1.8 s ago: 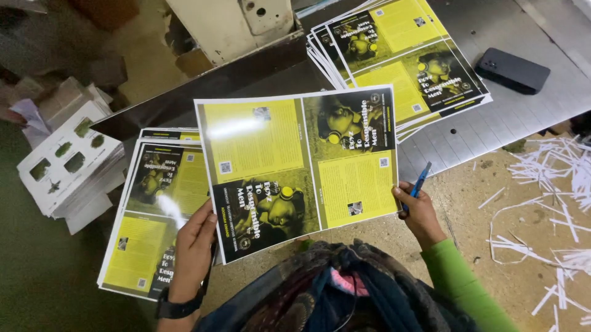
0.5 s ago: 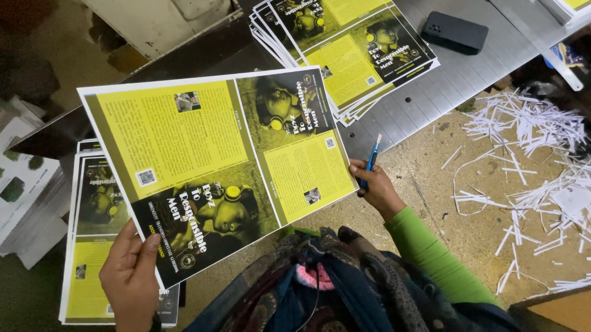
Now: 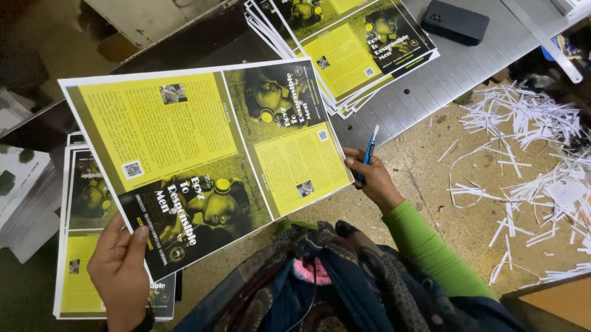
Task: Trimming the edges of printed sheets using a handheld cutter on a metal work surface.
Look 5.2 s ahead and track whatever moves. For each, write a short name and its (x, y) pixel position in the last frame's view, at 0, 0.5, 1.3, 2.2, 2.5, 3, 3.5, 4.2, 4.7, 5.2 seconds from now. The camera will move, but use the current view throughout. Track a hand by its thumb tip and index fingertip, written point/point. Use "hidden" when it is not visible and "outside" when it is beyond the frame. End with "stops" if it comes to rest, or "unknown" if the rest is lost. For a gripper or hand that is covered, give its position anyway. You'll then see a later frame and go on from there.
yellow and black printed sheet with white back: (227, 159) (214, 155) (174, 163) (219, 150) (220, 149) (214, 146) (218, 146) (217, 150) (215, 148) (211, 147)
blue handheld cutter: (368, 153) (370, 151) (324, 156) (296, 118) (237, 80) (234, 79) (238, 82) (260, 112) (287, 140) (312, 168)
left hand: (146, 232)/(126, 206) (140, 231)/(94, 205) (162, 139)/(134, 98) (243, 125)/(219, 79) (233, 121)/(218, 78) (222, 117)/(216, 78) (224, 116)/(217, 77) (242, 123)/(218, 79) (250, 124)/(217, 77) (250, 123)/(218, 77)
right hand: (347, 161)/(341, 152) (350, 167)/(343, 149) (293, 166)/(301, 165) (298, 128)/(297, 118) (241, 86)/(237, 77) (237, 86)/(230, 76) (242, 91)/(234, 82) (267, 120)/(260, 112) (293, 148)/(285, 136) (317, 175)/(308, 164)

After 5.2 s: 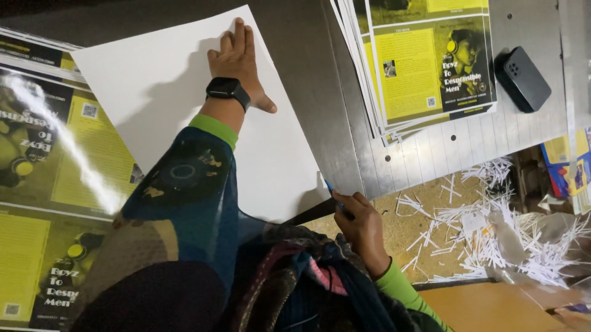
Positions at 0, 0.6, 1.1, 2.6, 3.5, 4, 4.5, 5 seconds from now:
yellow and black printed sheet with white back: (211, 124) (206, 129) (221, 128) (289, 205) (306, 199) (335, 205) (274, 202) (211, 171)
blue handheld cutter: (336, 198) (350, 227) (354, 202) (418, 121) (508, 275) (479, 241) (433, 201) (375, 179)
left hand: (273, 111)/(249, 28) (267, 105)/(247, 26) (211, 23)/(205, 22) (329, 94)/(321, 93) (322, 87)/(308, 86) (233, 139)/(207, 139) (59, 138)/(50, 143) outside
right hand: (339, 208)/(334, 192) (351, 242)/(354, 224) (336, 211)/(345, 199) (377, 127)/(389, 116) (498, 278)/(509, 272) (451, 241)/(466, 215) (410, 201)/(412, 197) (347, 191)/(352, 186)

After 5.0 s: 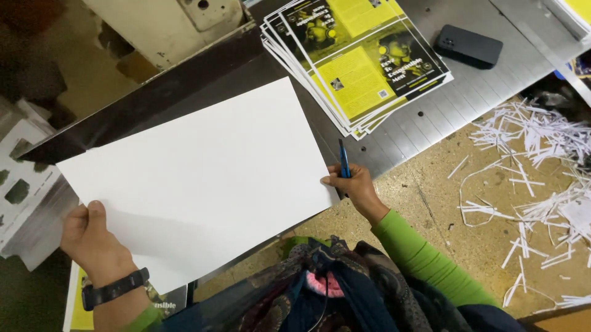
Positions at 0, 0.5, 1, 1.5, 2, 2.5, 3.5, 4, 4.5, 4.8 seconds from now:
yellow and black printed sheet with white back: (211, 183) (200, 171) (211, 158) (228, 180) (229, 166) (235, 161) (232, 157) (233, 161) (229, 161) (228, 156)
blue handheld cutter: (344, 163) (335, 142) (337, 122) (291, 181) (294, 133) (270, 104) (264, 103) (277, 124) (290, 146) (303, 165)
left hand: (96, 204)/(94, 206) (106, 199)/(103, 208) (145, 197)/(123, 194) (214, 249)/(204, 240) (252, 171)/(251, 157) (253, 138)/(246, 101) (248, 135)/(246, 101) (254, 135)/(248, 102) (269, 144)/(247, 102) (270, 143)/(247, 102)
right hand: (324, 180)/(329, 175) (319, 156)/(322, 156) (324, 129)/(323, 128) (280, 196)/(289, 172) (296, 148)/(295, 133) (272, 113)/(269, 102) (268, 112)/(263, 102) (282, 131)/(275, 122) (297, 154)/(289, 145) (309, 173)/(301, 164)

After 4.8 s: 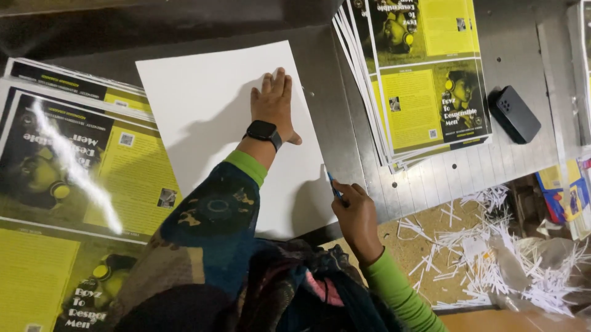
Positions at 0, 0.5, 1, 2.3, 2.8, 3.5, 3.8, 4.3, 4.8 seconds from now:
yellow and black printed sheet with white back: (240, 140) (234, 145) (247, 159) (142, 205) (250, 202) (343, 161) (346, 172) (403, 195) (209, 110)
blue handheld cutter: (334, 187) (350, 242) (356, 224) (305, 168) (404, 159) (431, 205) (422, 251) (490, 228) (356, 232)
left hand: (299, 143)/(287, 80) (297, 143)/(287, 77) (209, 182)/(160, 142) (98, 305)/(46, 272) (158, 272)/(140, 235) (265, 239)/(257, 213) (259, 238)/(240, 208) (319, 253)/(316, 224) (230, 259)/(173, 259)
right hand: (339, 200)/(333, 185) (350, 256)/(347, 238) (352, 231)/(353, 217) (319, 177)/(293, 154) (371, 162)/(367, 168) (402, 200)/(401, 214) (395, 251)/(387, 250) (457, 214)/(459, 207) (328, 249)/(326, 224)

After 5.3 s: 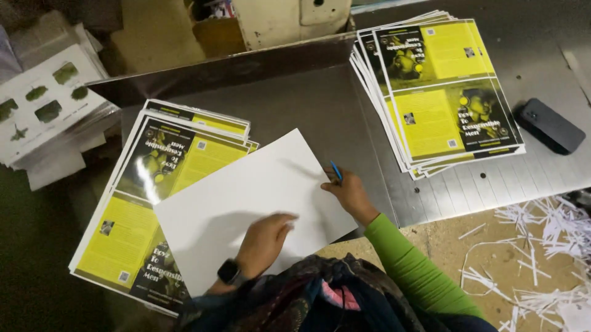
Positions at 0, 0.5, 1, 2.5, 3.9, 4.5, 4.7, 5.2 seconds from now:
yellow and black printed sheet with white back: (257, 217) (248, 210) (249, 211) (248, 209) (243, 209) (249, 218) (266, 217) (307, 225)
blue handheld cutter: (337, 173) (317, 150) (308, 148) (321, 170) (362, 234) (390, 242) (393, 239) (415, 221)
left hand: (290, 226)/(297, 217) (295, 177)/(296, 143) (297, 180)/(295, 143) (301, 184)/(296, 144) (303, 183)/(296, 144) (290, 153)/(282, 143) (310, 156)/(307, 154) (384, 167)/(379, 168)
right hand: (321, 185)/(325, 170) (318, 160)/(320, 149) (308, 153)/(303, 144) (326, 180)/(321, 172) (369, 247)/(363, 238) (391, 253)/(389, 245) (375, 242)/(383, 229) (386, 223)/(395, 217)

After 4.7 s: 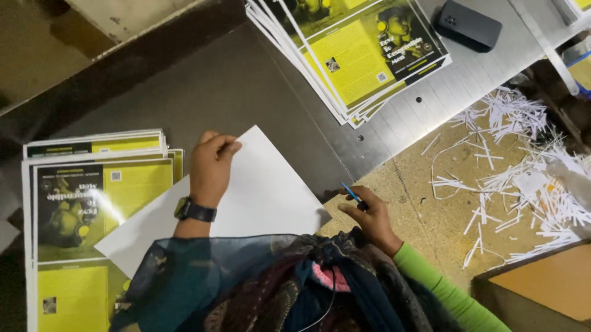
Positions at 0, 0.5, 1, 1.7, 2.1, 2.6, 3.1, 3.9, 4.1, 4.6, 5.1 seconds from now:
yellow and black printed sheet with white back: (217, 226) (256, 225) (347, 238) (470, 261) (491, 262) (477, 251) (439, 228) (507, 275) (539, 244) (525, 201) (480, 147)
blue handheld cutter: (354, 196) (367, 174) (461, 147) (564, 244) (569, 307) (524, 298) (515, 291) (571, 270) outside (574, 271) (488, 224)
left hand: (240, 143)/(236, 142) (311, 137)/(307, 138) (405, 168)/(396, 168) (503, 221)/(493, 219) (549, 222)/(544, 216) (519, 182)/(513, 178) (473, 146)/(466, 140) outside (473, 308)/(479, 307) (327, 214)/(338, 210) (389, 192)/(383, 180)
right hand: (337, 205)/(341, 189) (339, 186)/(346, 176) (421, 152)/(431, 145) (536, 239)/(534, 238) (545, 297)/(546, 294) (504, 290)/(503, 289) (503, 287)/(498, 287) (534, 273)/(515, 246) (572, 280)/(566, 251) (544, 264)/(550, 256) (459, 213)/(464, 213)

